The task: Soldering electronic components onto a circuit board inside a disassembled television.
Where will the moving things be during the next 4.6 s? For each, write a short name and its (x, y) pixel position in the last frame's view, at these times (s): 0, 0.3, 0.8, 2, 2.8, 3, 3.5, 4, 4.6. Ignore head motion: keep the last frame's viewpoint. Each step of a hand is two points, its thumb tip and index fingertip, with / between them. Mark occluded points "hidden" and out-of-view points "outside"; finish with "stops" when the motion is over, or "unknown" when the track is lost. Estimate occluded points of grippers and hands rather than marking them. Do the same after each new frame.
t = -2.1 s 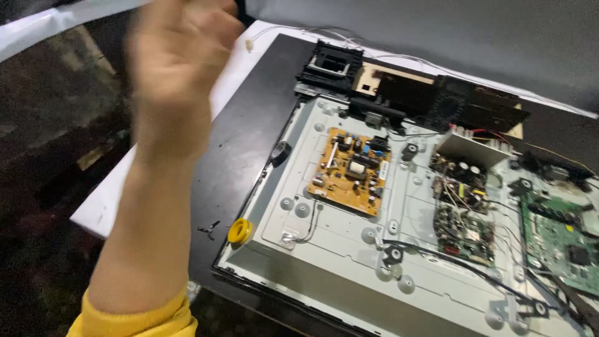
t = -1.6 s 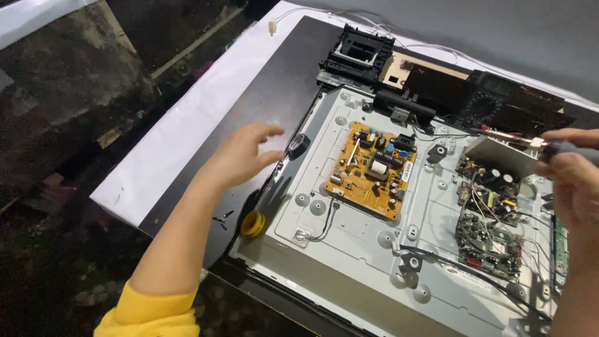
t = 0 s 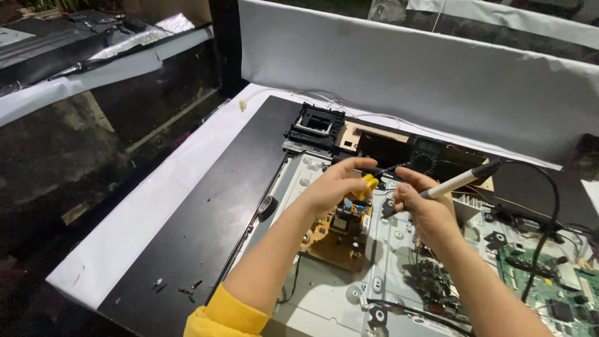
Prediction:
yellow solder wire spool: (368, 185) (369, 201) (364, 201) (367, 204) (372, 200) (375, 196) (370, 193) (369, 193) (363, 196)
white and grey soldering iron: (442, 189) (440, 198) (431, 204) (437, 211) (440, 210) stops
left hand: (364, 186)/(376, 164) (364, 203)/(383, 184) (359, 199)/(378, 193) (380, 205)/(382, 202) (377, 197)/(380, 192) (378, 197)/(385, 190) (373, 196)/(379, 180) (374, 196)/(379, 181) (372, 199)/(377, 185)
right hand: (398, 186)/(399, 170) (401, 189)/(400, 189) (381, 211)/(388, 192) (399, 202)/(398, 200) (411, 197)/(410, 202) stops

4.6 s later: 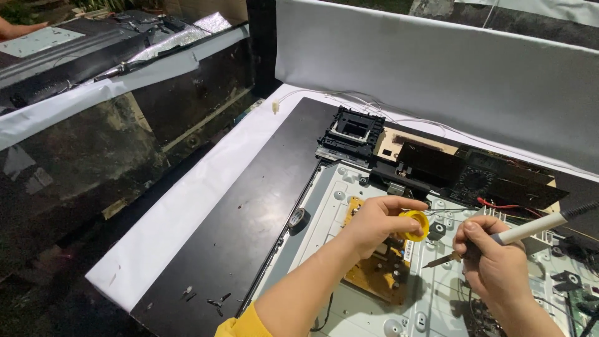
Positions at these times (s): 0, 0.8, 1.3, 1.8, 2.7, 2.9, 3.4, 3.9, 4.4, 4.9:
yellow solder wire spool: (414, 225) (412, 221) (415, 218) (413, 216) (390, 205) (406, 217) (424, 240) (428, 245) (428, 245) (401, 213)
white and grey soldering iron: (504, 238) (501, 238) (499, 238) (496, 238) (512, 237) (505, 246) (492, 253) (489, 253) (503, 253) (507, 257)
left hand: (422, 227)/(427, 209) (407, 220)/(422, 204) (414, 214)/(423, 198) (408, 210)/(417, 200) (393, 200)/(399, 195) (410, 210)/(414, 200) (430, 231)/(436, 224) (435, 236)/(440, 230) (433, 235)/(440, 228) (404, 208)/(409, 199)
right hand: (466, 223)/(468, 228) (465, 222)/(466, 227) (460, 225)/(461, 232) (462, 225)/(463, 228) (463, 224)/(458, 215) (456, 229)/(460, 210) (444, 230)/(448, 221) (444, 231)/(448, 228) (452, 230)/(456, 228) (455, 235)/(478, 222)

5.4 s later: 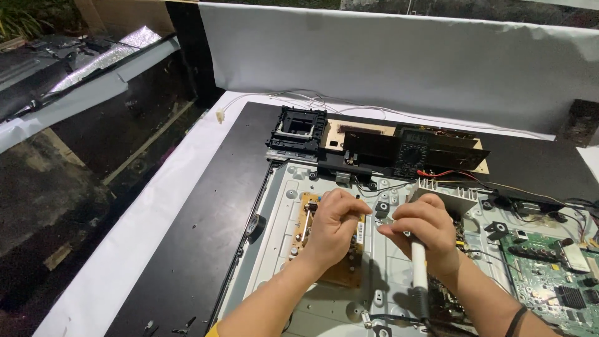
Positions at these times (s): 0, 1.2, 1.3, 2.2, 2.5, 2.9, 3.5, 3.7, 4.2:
yellow solder wire spool: (361, 218) (362, 211) (362, 212) (370, 218) (373, 224) (369, 215) (358, 206) (364, 211) (365, 216)
white and grey soldering iron: (418, 253) (394, 261) (394, 262) (415, 211) (410, 216) (416, 216) (429, 248) (419, 257) (409, 263)
left hand: (356, 209)/(370, 214) (373, 224)/(370, 227) (373, 226)/(368, 228) (379, 239)/(380, 235) (378, 244)/(381, 242) (373, 236)/(372, 239) (367, 220)/(368, 222) (378, 233)/(376, 229) (376, 233)/(378, 234)
right hand: (381, 223)/(391, 227) (376, 224)/(384, 230) (377, 225)/(384, 231) (376, 243)/(387, 241) (376, 252)/(385, 246) (370, 241)/(380, 238) (382, 230)/(394, 231) (381, 230)/(391, 233) (381, 232)/(386, 235)

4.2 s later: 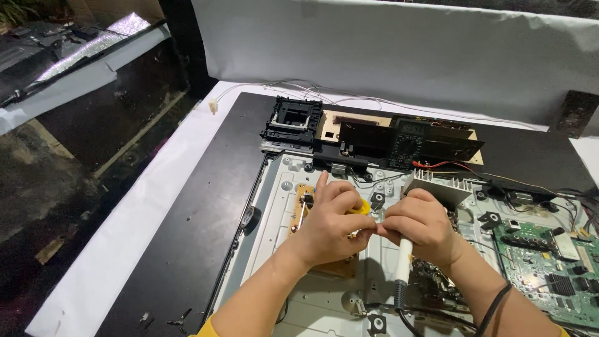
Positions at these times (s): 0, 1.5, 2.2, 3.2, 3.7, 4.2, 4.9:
yellow solder wire spool: (362, 208) (210, 174) (340, 198) (341, 200) (320, 185) (319, 189) (326, 201)
white and grey soldering iron: (405, 255) (411, 257) (442, 187) (433, 200) (443, 250) (438, 228) (418, 202)
left hand: (373, 225)/(375, 226) (223, 151)/(221, 157) (340, 193)/(343, 179) (339, 191)/(344, 180) (319, 179)/(323, 167) (320, 181)/(325, 172) (329, 199)/(337, 193)
right hand: (378, 224)/(383, 227) (380, 228)/(381, 224) (411, 179)/(403, 175) (397, 195)/(396, 206) (398, 219)/(395, 221) (408, 222)/(393, 210) (383, 206)/(385, 200)

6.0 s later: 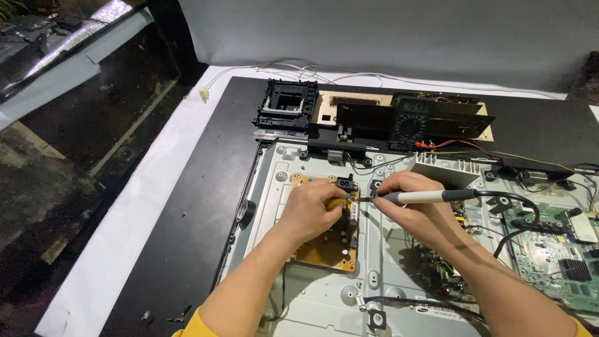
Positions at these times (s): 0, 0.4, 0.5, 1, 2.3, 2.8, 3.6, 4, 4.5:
white and grey soldering iron: (412, 198) (411, 198) (411, 199) (410, 201) (402, 208) stops
right hand: (379, 197)/(377, 193) (378, 197)/(376, 193) (378, 197)/(376, 193) (376, 198)/(373, 195) (370, 203)/(366, 199) stops

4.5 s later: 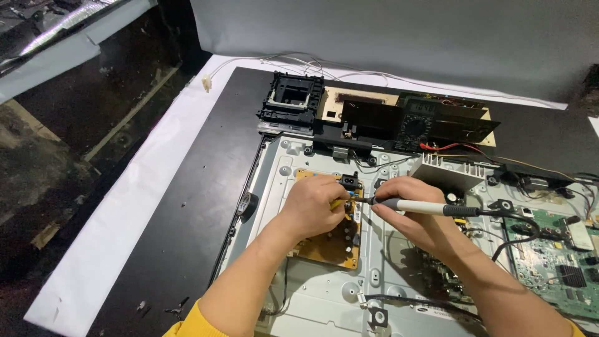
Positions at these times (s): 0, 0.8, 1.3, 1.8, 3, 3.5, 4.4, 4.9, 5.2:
yellow solder wire spool: (337, 203) (337, 203) (333, 201) (334, 201) (329, 198) (328, 196) (320, 186) (325, 190) (325, 190)
white and grey soldering iron: (412, 206) (410, 207) (408, 210) (406, 210) (405, 211) (411, 201) (420, 192) (405, 193) (405, 194)
left hand: (337, 202)/(344, 200) (339, 202)/(344, 198) (335, 200)/(340, 197) (336, 201)/(341, 197) (332, 198)/(338, 194) (332, 199)/(338, 193) (321, 186)/(331, 182) (329, 190)/(336, 185) (330, 191)/(336, 186)
right hand: (378, 203)/(374, 196) (377, 202)/(373, 196) (374, 205)/(368, 197) (370, 208)/(369, 197) (369, 207)/(367, 196) (374, 204)/(374, 194) (380, 194)/(381, 183) (379, 194)/(379, 178) (379, 193)/(377, 179)

